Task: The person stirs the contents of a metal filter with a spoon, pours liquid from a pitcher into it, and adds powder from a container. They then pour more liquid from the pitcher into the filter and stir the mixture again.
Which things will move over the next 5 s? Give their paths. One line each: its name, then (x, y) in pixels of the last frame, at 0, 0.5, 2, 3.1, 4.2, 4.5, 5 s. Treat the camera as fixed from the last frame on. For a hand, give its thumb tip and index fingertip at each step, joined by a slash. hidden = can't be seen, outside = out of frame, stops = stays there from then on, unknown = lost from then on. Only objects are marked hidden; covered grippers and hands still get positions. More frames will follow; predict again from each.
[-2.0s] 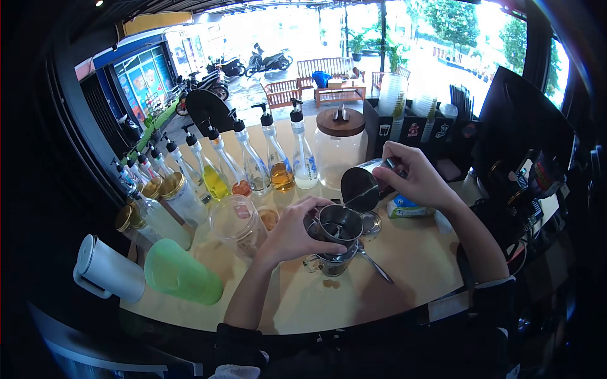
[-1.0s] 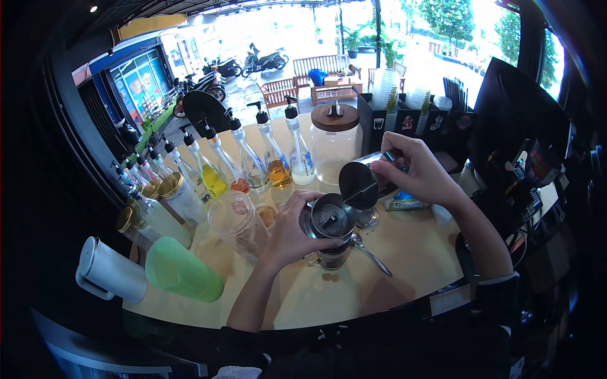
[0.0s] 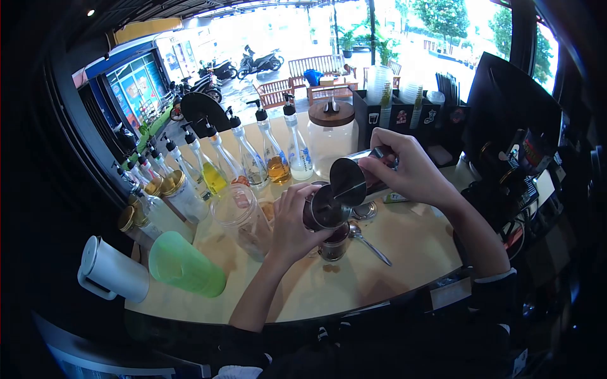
metal coffee drip filter: (325, 209) (325, 210) (321, 206) (328, 218) (330, 227) stops
small steel pitcher: (359, 177) (365, 180) (409, 216) (407, 224) (390, 232) stops
clear plastic powder container: (244, 221) (244, 221) (244, 221) (244, 221) (244, 221) (250, 221) (274, 230)
left hand: (334, 225)/(317, 185) (330, 226)/(316, 186) (333, 219)/(308, 183) (339, 230)/(312, 194) (260, 243)/(212, 221) (272, 252)/(245, 227) (279, 264)/(250, 227)
right hand: (362, 162)/(384, 156) (368, 161)/(385, 162) (421, 196)/(425, 204) (420, 212)/(421, 222) (369, 198)/(372, 188) (236, 209)/(233, 204) (278, 237)/(269, 234)

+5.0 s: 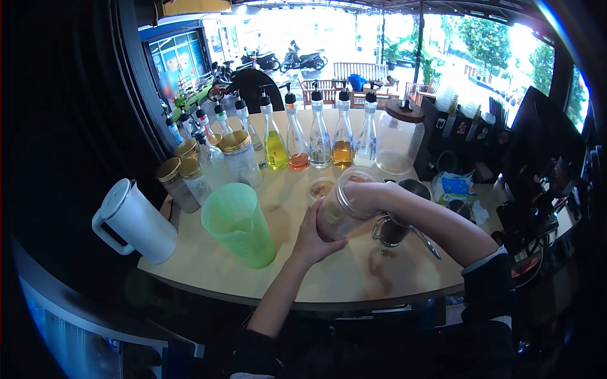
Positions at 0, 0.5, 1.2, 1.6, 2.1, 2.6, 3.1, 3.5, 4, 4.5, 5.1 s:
clear plastic powder container: (346, 205) (347, 208) (347, 206) (349, 206) (349, 205) (346, 201) (324, 196) stops
white plastic scoop: hidden hidden hidden hidden (348, 204) (362, 188) (409, 163) (437, 176) (430, 182) (437, 190) (435, 193)
right hand: (352, 211)/(342, 207) (359, 213)/(353, 206) (365, 206)/(365, 206) (367, 204)/(366, 202) (371, 202)/(359, 202) (387, 181)/(378, 182) (438, 167)/(426, 163) (458, 187)/(450, 180) (452, 194)/(445, 186) (459, 202)/(453, 192) (456, 213)/(450, 197)

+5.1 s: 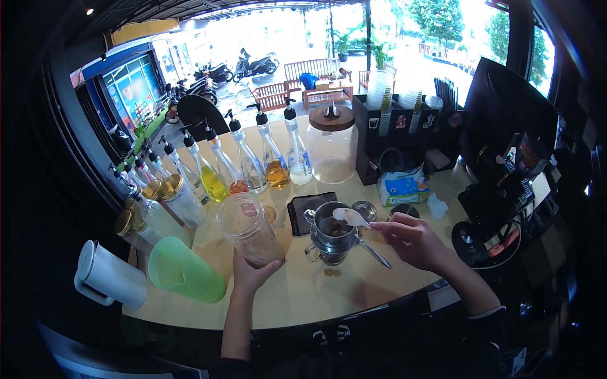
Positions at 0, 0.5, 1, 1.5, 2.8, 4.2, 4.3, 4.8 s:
small steel pitcher: (402, 218) (402, 218) (402, 218) (402, 218) (395, 199) (361, 191) stops
white plastic scoop: (355, 218) (340, 205) (233, 206) hidden hidden hidden hidden hidden
left hand: (277, 260)/(256, 234) (278, 260)/(248, 233) (268, 254)/(235, 232) (260, 254)/(237, 244) (336, 247)/(315, 211) unknown
right hand: (385, 234)/(371, 222) (375, 224)/(358, 211) (251, 195)/(241, 193) (301, 191)/(290, 179) (414, 182)/(417, 189) (362, 173)/(378, 172) stops

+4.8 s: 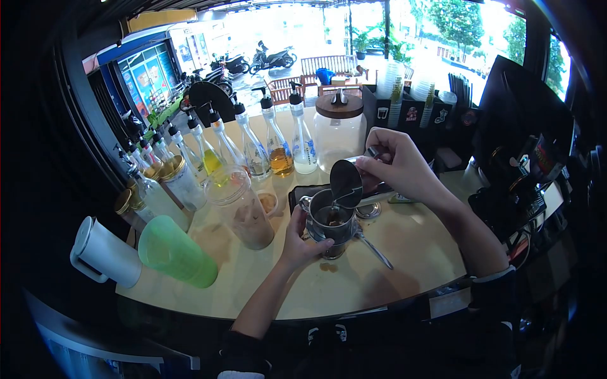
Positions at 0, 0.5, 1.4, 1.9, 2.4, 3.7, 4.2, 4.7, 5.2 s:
metal coffee drip filter: (331, 216) (331, 216) (331, 216) (331, 215) (331, 216) (327, 202) stops
small steel pitcher: (357, 179) (357, 179) (356, 171) (367, 172) (389, 182) (416, 213) (413, 215) (415, 209) (415, 209)
metal spoon: (375, 249) (375, 249) (375, 249) (375, 249) (375, 249) (375, 249) (375, 249) (367, 239) (385, 190)
right hand: (359, 159)/(376, 159) (361, 158)/(378, 159) (359, 150)/(377, 148) (371, 150)/(389, 150) (386, 154)/(403, 157) (429, 196)/(435, 205) (433, 206)/(434, 210) (374, 250)/(377, 245) (412, 224)/(407, 206)

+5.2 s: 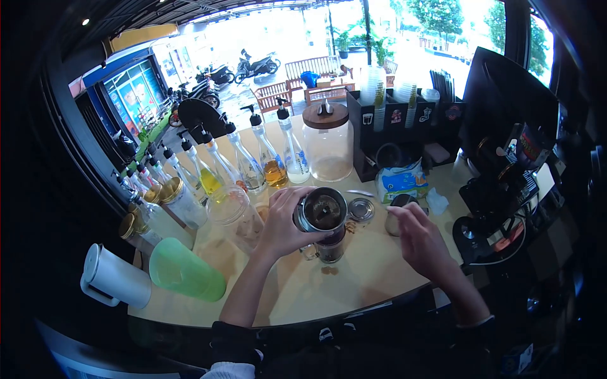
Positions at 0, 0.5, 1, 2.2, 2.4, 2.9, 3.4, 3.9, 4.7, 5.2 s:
metal spoon: (373, 197) (342, 207) (327, 208) (332, 212) (333, 205) (338, 207) (339, 206) (337, 204) (337, 197) (339, 200)
left hand: (327, 231)/(315, 188) (328, 227)/(311, 186) (319, 229)/(311, 183) (320, 230)/(325, 182) (322, 229)/(327, 183) stops
right hand: (401, 225)/(395, 210) (356, 226)/(344, 203) (353, 218)/(347, 202) (364, 218)/(347, 200) (362, 216)/(351, 198) (368, 209)/(345, 204) (363, 206)/(351, 202) stops

